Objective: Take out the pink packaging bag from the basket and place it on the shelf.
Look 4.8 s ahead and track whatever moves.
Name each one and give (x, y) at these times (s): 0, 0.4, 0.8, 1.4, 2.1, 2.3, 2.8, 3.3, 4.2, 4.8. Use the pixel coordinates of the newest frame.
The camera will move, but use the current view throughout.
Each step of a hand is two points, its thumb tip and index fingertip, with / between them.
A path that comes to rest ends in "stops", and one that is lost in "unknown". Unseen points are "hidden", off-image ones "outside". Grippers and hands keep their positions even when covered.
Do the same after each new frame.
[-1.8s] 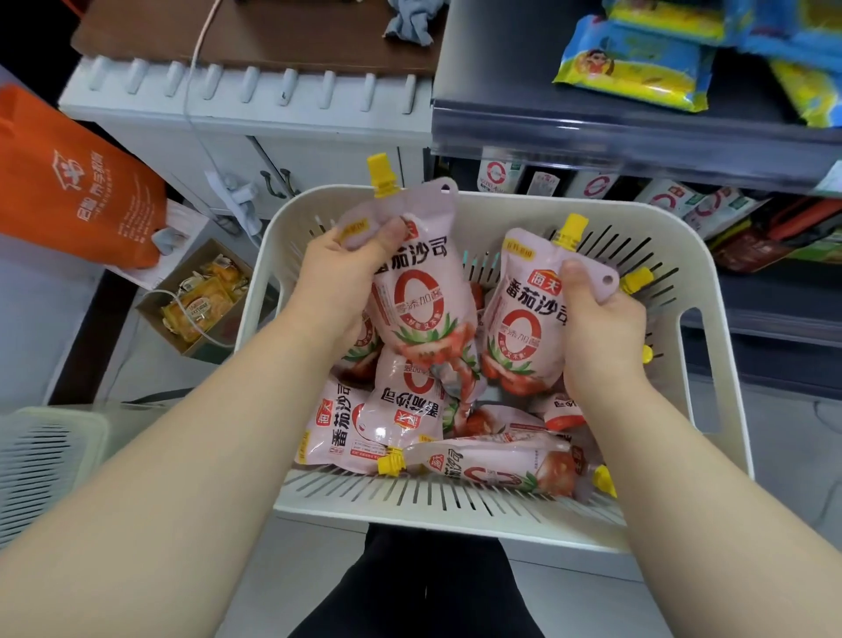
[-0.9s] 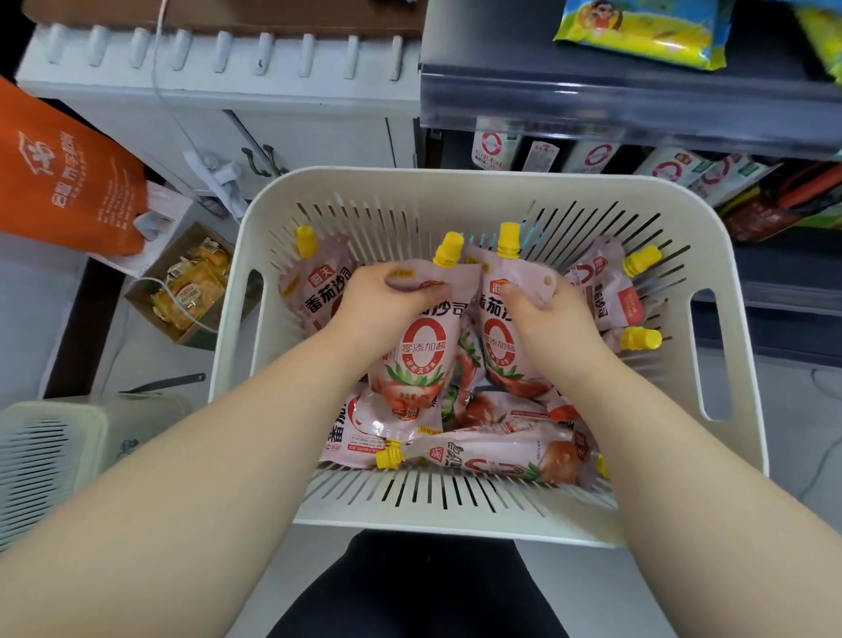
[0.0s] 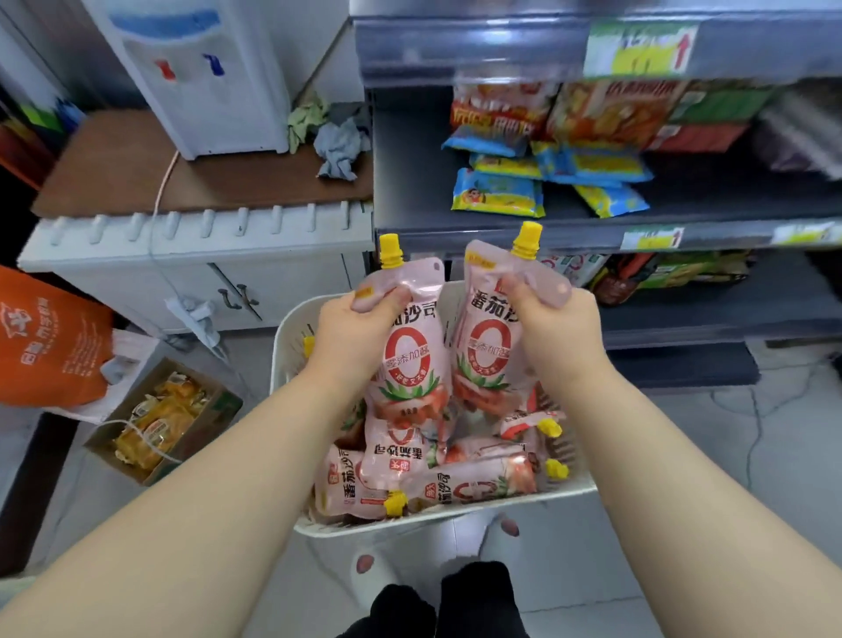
pink ketchup pouch with yellow cap: (405, 345) (549, 294) (801, 217) outside outside outside outside outside outside outside
pink ketchup pouch with yellow cap: (497, 332) (694, 281) outside outside outside outside outside outside outside outside
left hand: (407, 288)/(411, 292) (600, 214)/(605, 217) outside outside outside outside outside outside outside outside
right hand: (508, 270)/(511, 301) (765, 189)/(749, 201) outside outside outside outside outside outside outside outside

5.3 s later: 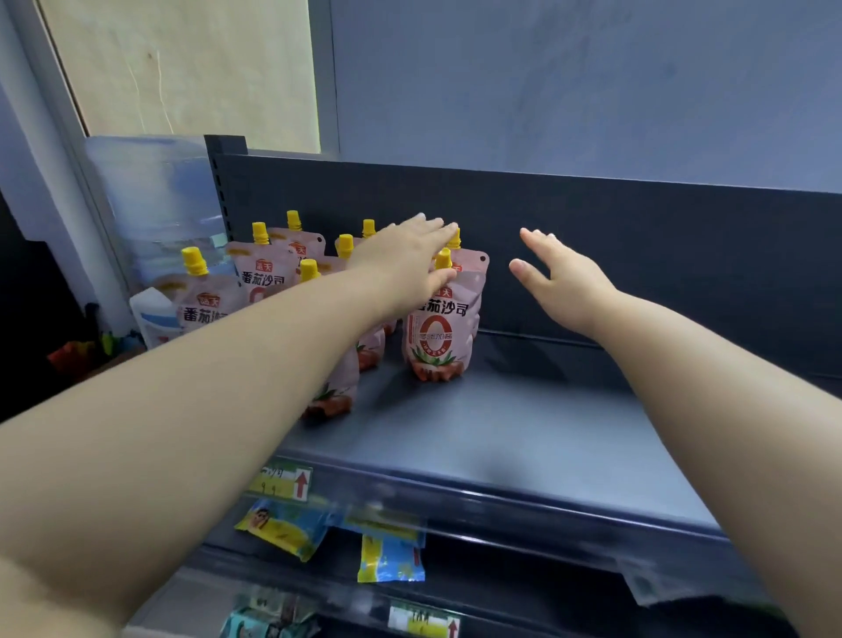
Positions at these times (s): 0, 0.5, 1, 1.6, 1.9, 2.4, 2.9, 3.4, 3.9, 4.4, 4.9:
left hand: (454, 264)/(454, 214) (462, 364)/(472, 300) (464, 425)/(466, 340) outside/(328, 498) outside/(109, 564) outside outside outside outside outside outside
right hand: (515, 259)/(523, 224) (466, 363)/(474, 307) (501, 433)/(502, 354) (388, 608)/(386, 474) outside/(194, 522) outside/(82, 622) outside outside outside outside outside

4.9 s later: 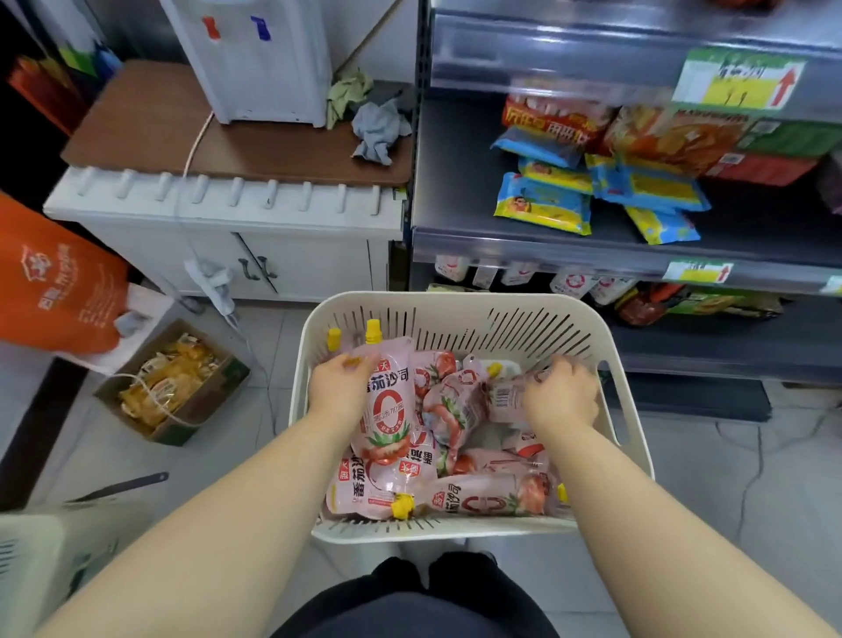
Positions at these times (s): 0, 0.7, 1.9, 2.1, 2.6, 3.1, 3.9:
pink ketchup pouch with yellow cap: (387, 405) (385, 393) (401, 398) (405, 402) (407, 402) (405, 405) (416, 408)
pink ketchup pouch with yellow cap: (516, 399) (519, 383) (487, 394) (488, 396) (463, 404) (466, 405) (467, 413)
left hand: (375, 348)/(378, 361) (376, 351)/(370, 350) (402, 352)/(398, 350) (418, 369)/(403, 353) (404, 368)/(407, 366) (399, 352)/(405, 365) (420, 370)/(416, 369)
right hand: (539, 376)/(555, 355) (569, 409)/(558, 378) (471, 376)/(481, 362) (468, 377)/(482, 369) (464, 358)/(457, 368) (459, 370)/(459, 373) (448, 381)/(456, 385)

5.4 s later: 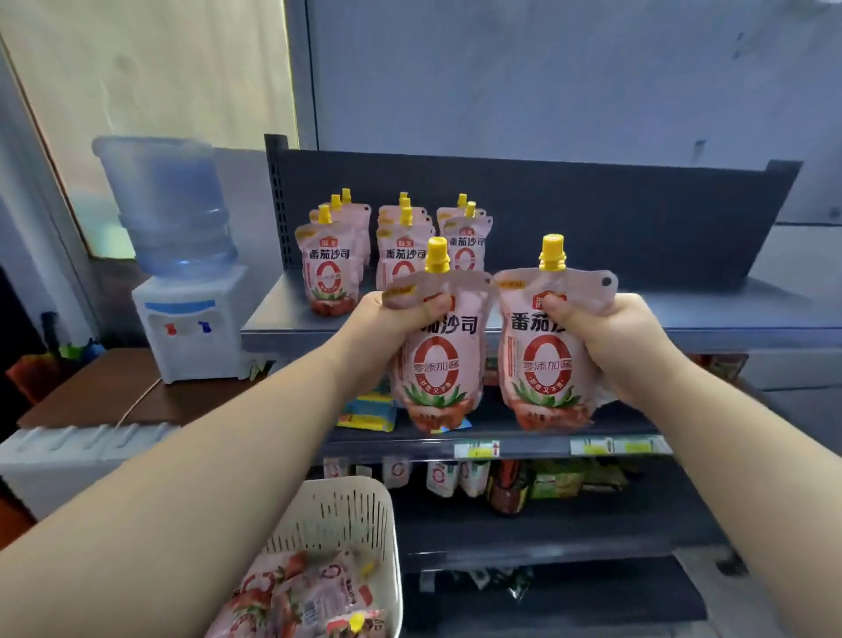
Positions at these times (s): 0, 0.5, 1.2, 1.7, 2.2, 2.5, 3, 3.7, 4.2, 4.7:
pink ketchup pouch with yellow cap: (438, 353) (518, 354) (497, 296) (490, 285) (472, 266) stops
pink ketchup pouch with yellow cap: (549, 353) (624, 346) (576, 298) (562, 276) (556, 244) (547, 239) (536, 244) (506, 246) stops
left hand: (447, 303)/(455, 298) (544, 308)/(544, 300) (514, 257)/(514, 240) (498, 240)/(512, 228) (473, 226)/(483, 222) (471, 235)/(482, 228) (512, 224)/(502, 224) (506, 184)/(501, 180) (514, 180)/(497, 187) (516, 179)/(505, 167)
right hand: (543, 295)/(538, 304) (636, 287)/(624, 301) (576, 245)/(575, 252) (561, 230)/(561, 235) (555, 205)/(558, 208) (550, 203)/(550, 205) (536, 211)/(540, 211) (511, 219)/(513, 216) (516, 227)/(517, 222) (525, 194)/(525, 168)

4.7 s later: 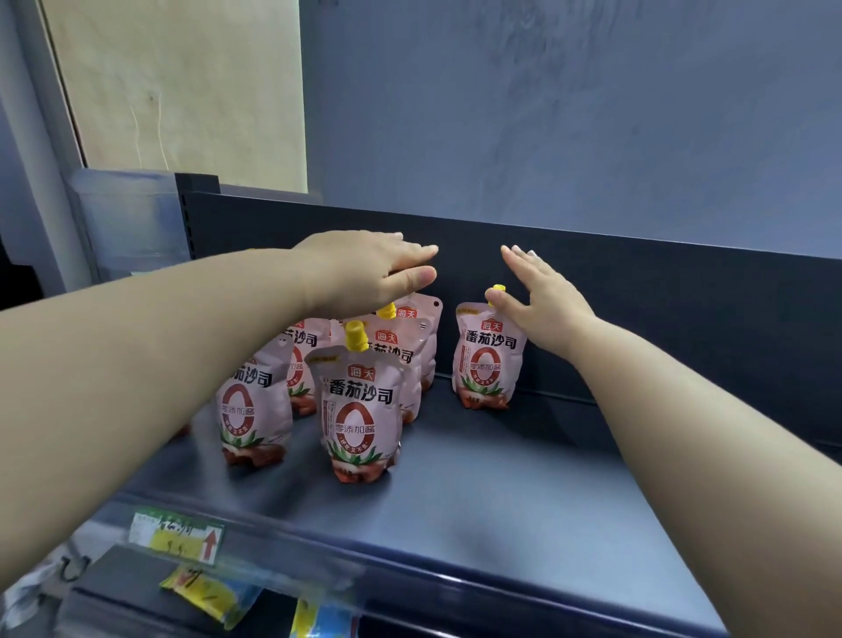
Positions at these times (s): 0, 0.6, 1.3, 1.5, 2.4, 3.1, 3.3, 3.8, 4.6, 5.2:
left hand: (434, 270)/(440, 243) (352, 337)/(375, 280) (188, 579)/(231, 473) outside/(165, 606) outside outside outside outside outside outside
right hand: (488, 288)/(503, 242) (418, 334)/(441, 277) (189, 577)/(234, 460) outside/(178, 579) outside outside outside outside outside outside

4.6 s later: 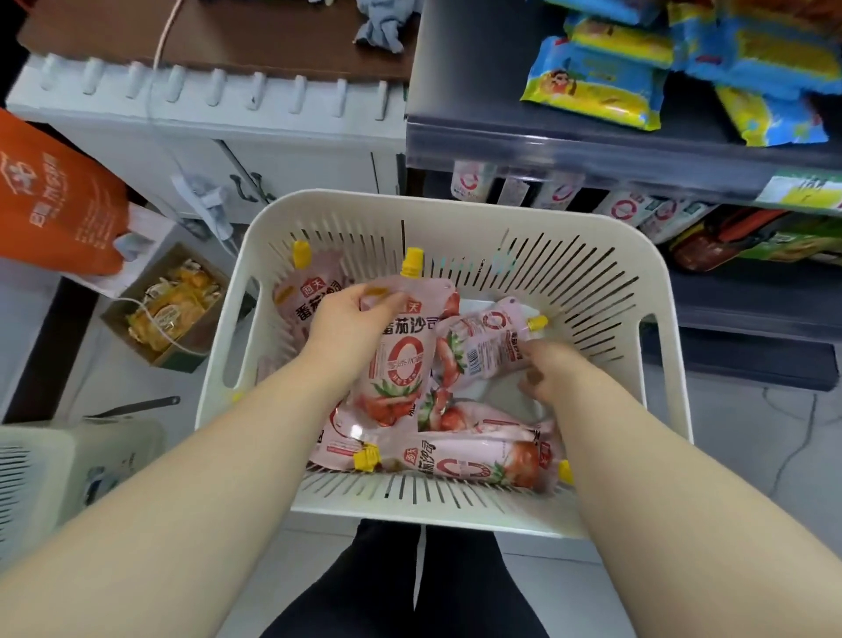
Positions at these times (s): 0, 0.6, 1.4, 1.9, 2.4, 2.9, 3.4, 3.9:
pink ketchup pouch with yellow cap: (401, 353) (389, 339) (401, 340) (400, 341) (416, 305) (449, 323) (411, 315) (415, 312)
pink ketchup pouch with yellow cap: (482, 342) (486, 338) (487, 316) (481, 345) (481, 304) (485, 363) (481, 339) (477, 342)
left hand: (404, 291)/(402, 301) (379, 275)/(383, 287) (391, 280)/(398, 290) (390, 280)/(397, 281) (410, 264)/(413, 257) (466, 313)/(478, 294) (409, 278)/(405, 283) (413, 257)/(415, 273)
right hand: (521, 347)/(519, 349) (542, 305)/(545, 324) (487, 309)/(518, 284) (481, 297)/(480, 311) (496, 272)/(483, 273) (480, 328)/(472, 324) (482, 295)/(482, 300) (479, 301)/(472, 301)

